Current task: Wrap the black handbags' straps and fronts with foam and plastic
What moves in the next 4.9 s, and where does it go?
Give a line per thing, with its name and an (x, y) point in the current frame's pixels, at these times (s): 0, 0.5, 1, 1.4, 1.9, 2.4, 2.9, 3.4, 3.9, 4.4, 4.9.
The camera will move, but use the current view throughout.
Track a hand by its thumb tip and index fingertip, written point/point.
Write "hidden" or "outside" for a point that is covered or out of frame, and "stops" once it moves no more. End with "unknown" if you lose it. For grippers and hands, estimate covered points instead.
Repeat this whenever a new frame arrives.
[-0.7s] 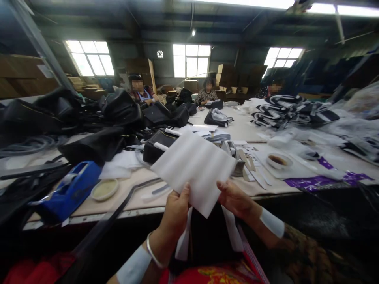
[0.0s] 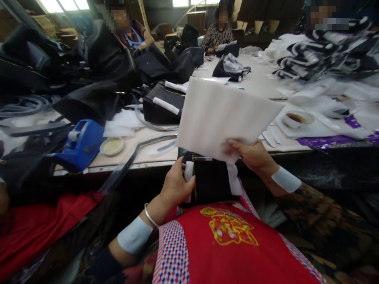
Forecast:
white foam sheet: (224, 120) (195, 155) (201, 159) (201, 159) (211, 167) (209, 167) (207, 169) (206, 174) stops
black handbag: (210, 178) (209, 189) (208, 169) (207, 170) (206, 164) (206, 165) (206, 164) (205, 173) stops
plastic-wrapped bag strap: (206, 111) (206, 111) (206, 111) (206, 111) (206, 111) (206, 111) (206, 111) (202, 116) (210, 113) (210, 105) (252, 94)
left hand: (193, 177)/(186, 157) (188, 192)/(184, 179) (178, 170)/(170, 160) (184, 173)/(182, 172) (189, 179)/(182, 187) (183, 171)/(181, 174) (182, 171)/(182, 171) (194, 127)/(192, 124) (203, 119)/(207, 113) (193, 116)/(197, 116) (187, 115)/(191, 118)
right hand: (229, 142)/(229, 137) (212, 166)/(211, 165) (244, 156)/(243, 153) (236, 186)/(239, 183) (242, 171)/(237, 169) (236, 174)/(235, 173) (232, 170)/(228, 169) (242, 158)/(237, 157) (217, 119)/(219, 98) (228, 90)/(222, 85) unknown

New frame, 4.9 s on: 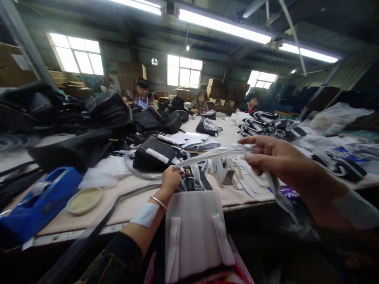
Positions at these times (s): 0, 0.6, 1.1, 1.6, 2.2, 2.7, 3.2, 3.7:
plastic-wrapped bag strap: (228, 151) (211, 152) (210, 148) (210, 155) (215, 156) (216, 158) (215, 159) (209, 160)
left hand: (178, 167)/(181, 170) (223, 193)/(222, 197) (217, 190)/(219, 199) (214, 187)/(216, 195) (218, 194)/(226, 181) (218, 206)/(227, 189) (212, 199)/(210, 182) (207, 187)/(208, 199)

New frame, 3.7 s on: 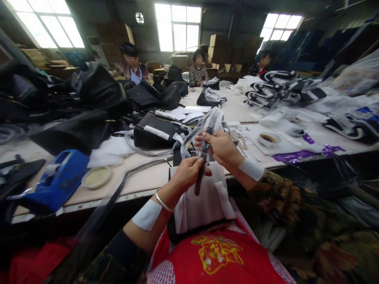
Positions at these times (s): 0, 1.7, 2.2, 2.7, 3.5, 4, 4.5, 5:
plastic-wrapped bag strap: (208, 130) (172, 137) (171, 137) (184, 140) (186, 147) (187, 148) (181, 151) (191, 151)
left hand: (207, 157)/(208, 168) (172, 136)/(165, 125) unknown
right hand: (202, 132)/(202, 132) (181, 155)/(177, 157) (188, 171)/(189, 172) (191, 162)/(195, 168) (189, 177)/(192, 182) (190, 171)/(191, 182) (187, 182)/(188, 187) (190, 177)/(194, 184)

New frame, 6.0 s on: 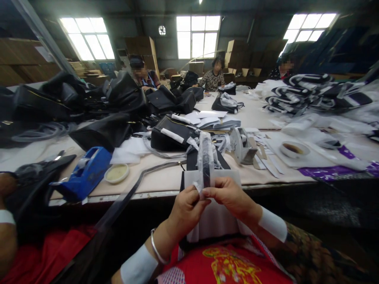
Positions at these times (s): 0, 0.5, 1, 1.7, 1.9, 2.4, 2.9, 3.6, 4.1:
plastic-wrapped bag strap: (205, 163) (208, 167) (208, 173) (209, 175) (205, 176) (203, 178) (204, 181) (202, 184) (203, 178)
left hand: (208, 199)/(210, 200) (206, 194)/(210, 200) (210, 206)/(215, 207) (210, 204)/(214, 207) (212, 205)/(213, 207) (207, 197)/(205, 201) (211, 203)/(207, 205) (204, 200)/(200, 206) (205, 189)/(205, 189)
right hand: (202, 191)/(204, 196) (207, 201)/(206, 204) unknown

